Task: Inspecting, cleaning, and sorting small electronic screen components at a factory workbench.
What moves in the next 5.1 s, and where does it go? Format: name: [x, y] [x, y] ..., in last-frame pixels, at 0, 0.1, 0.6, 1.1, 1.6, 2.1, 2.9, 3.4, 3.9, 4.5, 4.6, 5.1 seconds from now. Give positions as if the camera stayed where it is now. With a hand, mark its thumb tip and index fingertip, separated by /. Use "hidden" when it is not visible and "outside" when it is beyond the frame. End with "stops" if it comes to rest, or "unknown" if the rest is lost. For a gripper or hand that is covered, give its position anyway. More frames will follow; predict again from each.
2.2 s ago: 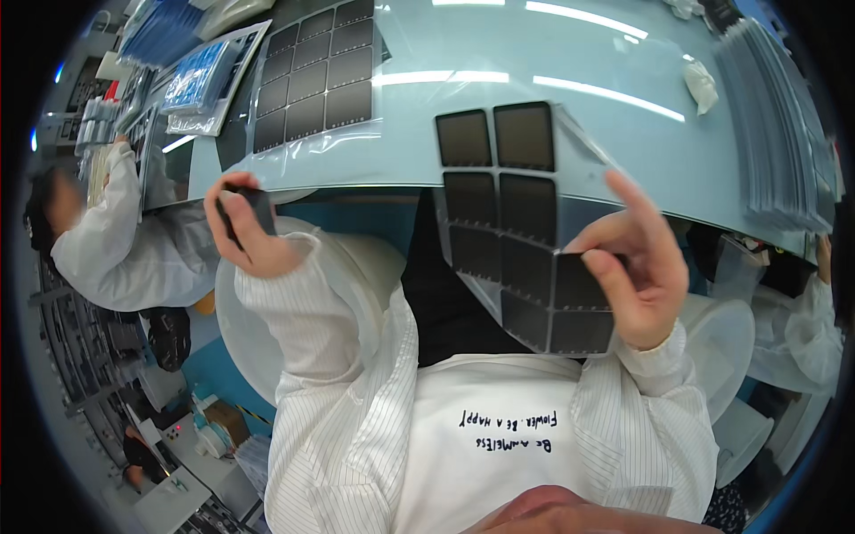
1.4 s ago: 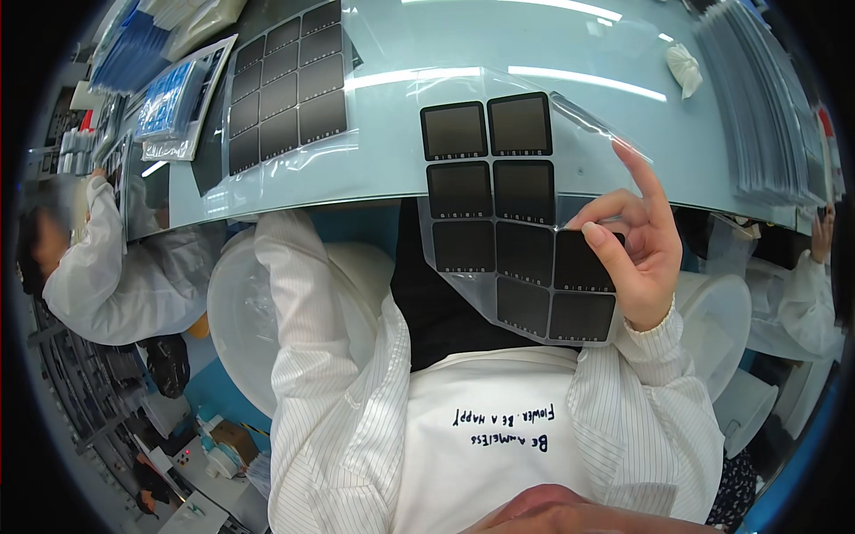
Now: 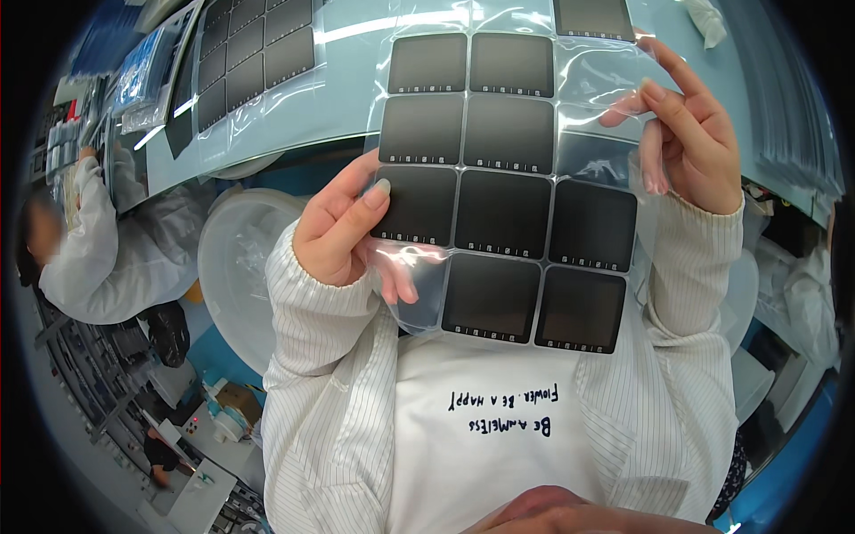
clear film sheet partly filled with black panels: [505, 171] [505, 170] [503, 150] [482, 144] [492, 154] [493, 126] [483, 96] [490, 96] [497, 89] [535, 46] stops
small black screen panel: [492, 298] [492, 294] [494, 279] [473, 273] [477, 284] [494, 236] [481, 197] [483, 216] [487, 190] [162, 215] [188, 226] hidden
small black screen panel: [593, 16] [589, 20] [587, 11] hidden hidden hidden hidden hidden outside outside stops
small black screen panel: [580, 310] [582, 306] [582, 289] [566, 282] [568, 294] [569, 236] [557, 200] [533, 210] [538, 203] [580, 159] [579, 154] [575, 151]
small black screen panel: [593, 224] [593, 222] [593, 205] [575, 198] [580, 209] [574, 168] [559, 135] [549, 138] [560, 133] [603, 108] [604, 102] [598, 101]
left hand: [374, 190]/[407, 148] [374, 185]/[403, 143] [367, 173]/[398, 125] [348, 168]/[376, 120] [355, 179]/[375, 118] [373, 159]/[355, 95] [392, 137]/[337, 93] [437, 229]/[480, 166] [468, 214]/[466, 187] [146, 232]/[170, 230] [174, 243]/[188, 235] [217, 156]/[223, 153]
right hand: [665, 86]/[633, 40] [661, 84]/[627, 39] [667, 69]/[632, 25] [656, 65]/[629, 19] [658, 67]/[625, 16] [672, 65]/[633, 31] [546, 217]/[526, 219] [518, 231]/[496, 219] [521, 226]/[493, 215] [570, 169]/[551, 138] [571, 164]/[550, 134] [569, 155]/[551, 134]

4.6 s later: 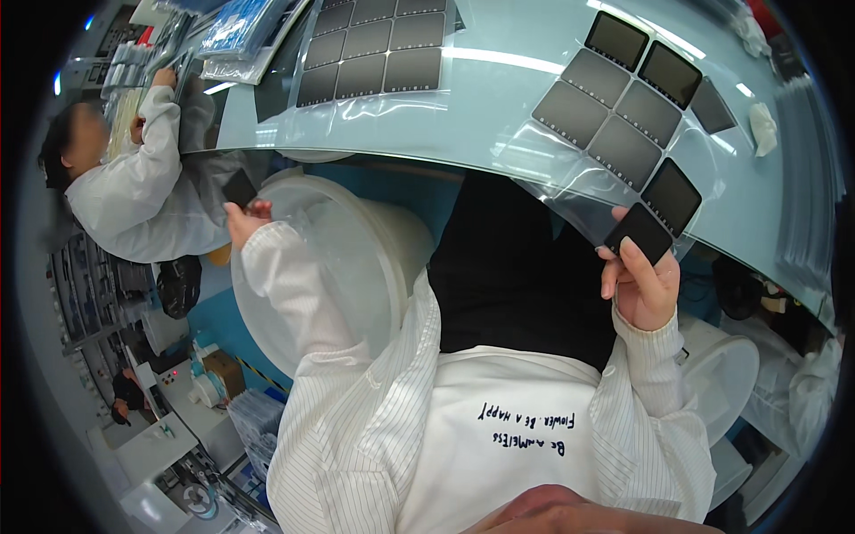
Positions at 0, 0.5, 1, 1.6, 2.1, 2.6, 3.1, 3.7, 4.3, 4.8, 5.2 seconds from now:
clear film sheet partly filled with black panels: [631, 128] [630, 129] [622, 125] [645, 130] [801, 219] [802, 188] [514, 169] [411, 223] [490, 278] [512, 238] [507, 239]
clear film sheet with full grid of black panels: [367, 43] [367, 43] [367, 43] [384, 48] [593, 74] [597, 62] [603, 41] stops
small black screen panel: [711, 107] [707, 104] [698, 97] [701, 94] hidden hidden hidden [512, 141] hidden hidden hidden
small black screen panel: [640, 235] [637, 231] [635, 223] [672, 234] hidden [813, 309] [590, 362] hidden hidden hidden hidden
small black screen panel: [671, 196] [666, 193] [662, 183] [690, 181] hidden hidden [637, 265] hidden hidden hidden hidden
left hand: [222, 202]/[238, 198] [287, 132]/[293, 132] [373, 116]/[356, 97] [440, 110]/[441, 103] [651, 200]/[662, 189] [638, 219]/[632, 140] [523, 100]/[567, 48] [302, 130]/[435, 106] [376, 163]/[543, 250] [379, 253]/[424, 235] [396, 223]/[422, 214]
right hand: [633, 242]/[619, 211] [631, 234]/[619, 212] [633, 222]/[622, 198] [690, 223]/[670, 191] unknown

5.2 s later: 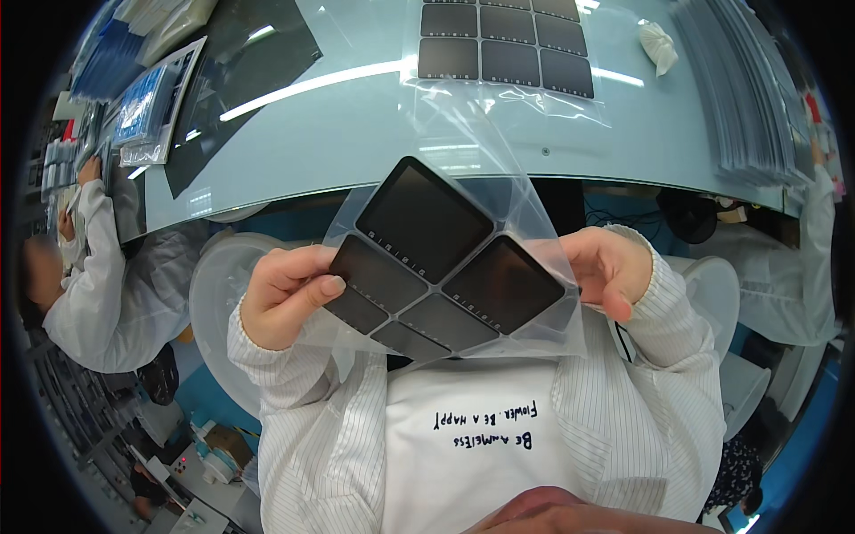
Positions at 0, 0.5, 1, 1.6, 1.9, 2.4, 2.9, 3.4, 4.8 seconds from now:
clear film sheet partly filled with black panels: [448, 274] [429, 286] [367, 282] [232, 231] [243, 250] [223, 236] [219, 208] [277, 173] [278, 191]
small black screen panel: hidden hidden [562, 314] [474, 99] [458, 112] [455, 100] stops
small black screen panel: hidden hidden hidden hidden hidden hidden [260, 307] [325, 249] [364, 266]
small black screen panel: hidden hidden hidden hidden [300, 315] [288, 313] [266, 243] [325, 188] hidden
left hand: [337, 284]/[360, 268] [325, 283]/[342, 269] [269, 299]/[277, 284] [174, 312]/[179, 263] [175, 342]/[172, 278] [149, 322]/[152, 266] [140, 246]/[157, 212] [181, 211]/[232, 172] [318, 270]/[354, 264]
right hand: [613, 336]/[512, 277] [572, 371]/[520, 311] [576, 344]/[525, 289] [468, 131]/[468, 61] [443, 133]/[460, 102] [444, 120]/[459, 91] [443, 128]/[457, 93] [332, 299]/[311, 170] [378, 302]/[345, 208]

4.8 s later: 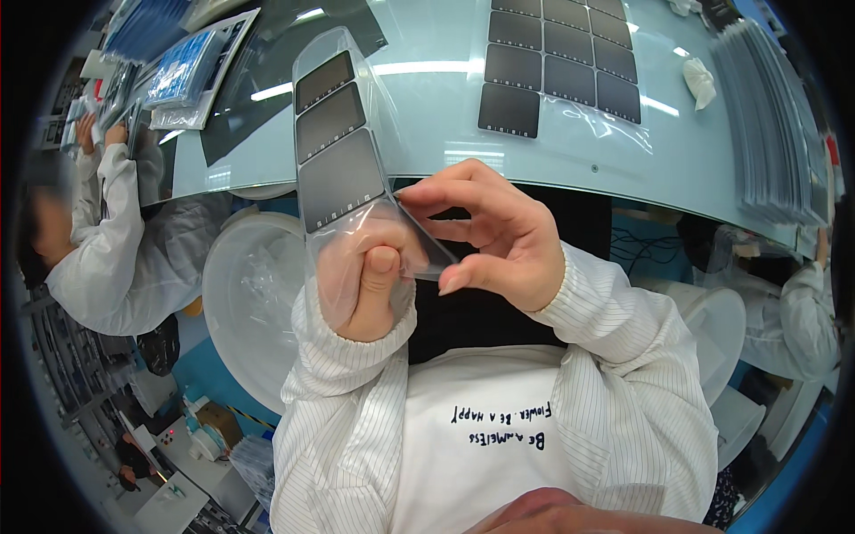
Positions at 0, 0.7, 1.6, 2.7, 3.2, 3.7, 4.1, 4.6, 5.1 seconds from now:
clear film sheet partly filled with black panels: [350, 167] [389, 184] [337, 169] [372, 275] [292, 213] [305, 28] [311, 48] stops
small black screen panel: [430, 254] [505, 189] [553, 113] [566, 123] stops
small black screen panel: hidden hidden [375, 149] [469, 266] [755, 136] [626, 137] [615, 131] stops
white wiping cloth wad: [699, 81] [699, 81] [699, 81] [699, 81] [699, 81] [699, 81] [699, 81] [699, 81] [678, 55]
left hand: [388, 251]/[413, 252] [411, 254]/[414, 249] [337, 236]/[339, 200] [372, 348]/[399, 321] [232, 322]/[237, 249] [239, 44]/[255, 36] [313, 103]/[345, 125] [460, 137]/[478, 93] [450, 126]/[465, 79]
right hand: [441, 290]/[415, 195] [562, 178]/[558, 170] [554, 134]/[563, 116] [485, 303]/[479, 254] [764, 161]/[763, 148] [624, 160]/[632, 149] [611, 156]/[620, 144] [726, 113]/[735, 93] [668, 70]/[678, 50]

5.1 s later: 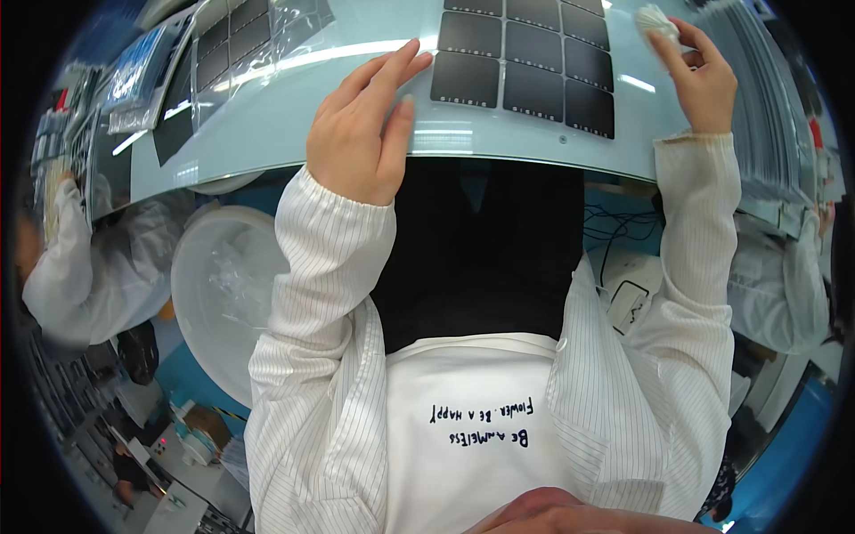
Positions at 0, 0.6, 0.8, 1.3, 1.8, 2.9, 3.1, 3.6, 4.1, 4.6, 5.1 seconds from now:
clear film sheet with full grid of black panels: [532, 16] [532, 16] [532, 16] [532, 16] [532, 16] [532, 16] [532, 16] [532, 16] [530, 17] [485, 55] [494, 58]
small black screen panel: [465, 80] [465, 80] [465, 80] [465, 80] [465, 80] [465, 80] [465, 80] [465, 80] [458, 89] [393, 161] [401, 166]
small black screen panel: [533, 91] [533, 91] [533, 91] [533, 91] [533, 91] [533, 91] [533, 91] [533, 91] [534, 100] [478, 164] [486, 167]
small black screen panel: [589, 108] [589, 108] hidden hidden hidden hidden hidden hidden [595, 115] [554, 170] [556, 176]
white wiping cloth wad: [656, 25] [446, 91] [460, 53] [498, 29] [508, 107] [575, 84] [552, 84] [568, 96] [622, 124] [675, 138] [559, 142]
left hand: [394, 106]/[409, 51] [381, 107]/[382, 49] [379, 106]/[380, 47] [377, 109]/[378, 49] [376, 116]/[376, 52] [348, 72]/[381, 54] [346, 68]/[376, 50] [341, 67]/[377, 52] [418, 85]/[405, 52] [339, 167]/[347, 118] [335, 169]/[346, 91]
right hand: [645, 40]/[656, 20] [459, 90]/[467, 59] [458, 69]/[474, 48] [477, 53]/[500, 34] [521, 104]/[545, 90] [574, 91]/[597, 93] [537, 95]/[562, 89] [559, 104]/[580, 100] [623, 130]/[637, 125] [671, 142]/[680, 134] [570, 174]/[579, 128]

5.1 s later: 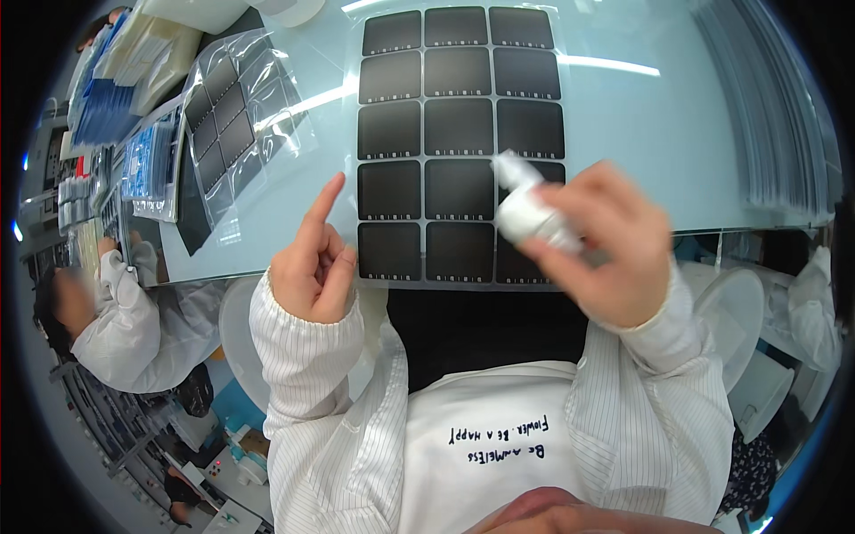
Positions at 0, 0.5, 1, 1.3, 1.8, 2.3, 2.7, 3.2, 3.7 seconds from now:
clear film sheet with full grid of black panels: [458, 127] [460, 129] [450, 131] [453, 129] [460, 135] [563, 109] hidden hidden hidden
small black screen panel: [390, 251] [393, 257] [388, 266] [392, 257] [413, 265] [570, 251] [814, 195] hidden hidden
small black screen panel: [460, 252] [463, 257] [457, 263] [460, 256] [482, 255] [627, 213] hidden hidden hidden
small black screen panel: [522, 260] [535, 262] [527, 264] [529, 259] [546, 249] [690, 192] hidden hidden hidden
white wiping cloth wad: [532, 214] [669, 86] [613, 64] [663, 67] stops
left hand: [337, 255]/[329, 185] [344, 267]/[349, 202] [340, 277]/[351, 216] [346, 267]/[361, 209] [369, 280]/[386, 236] [368, 260]/[372, 214] [387, 226]/[398, 192] [393, 200]/[403, 178] [406, 203]/[416, 182]
right hand: [548, 241]/[551, 197] [667, 90]/[679, 77] [623, 90]/[620, 54] [691, 105]/[701, 76] [519, 309]/[507, 287] [672, 229]/[660, 258] unknown

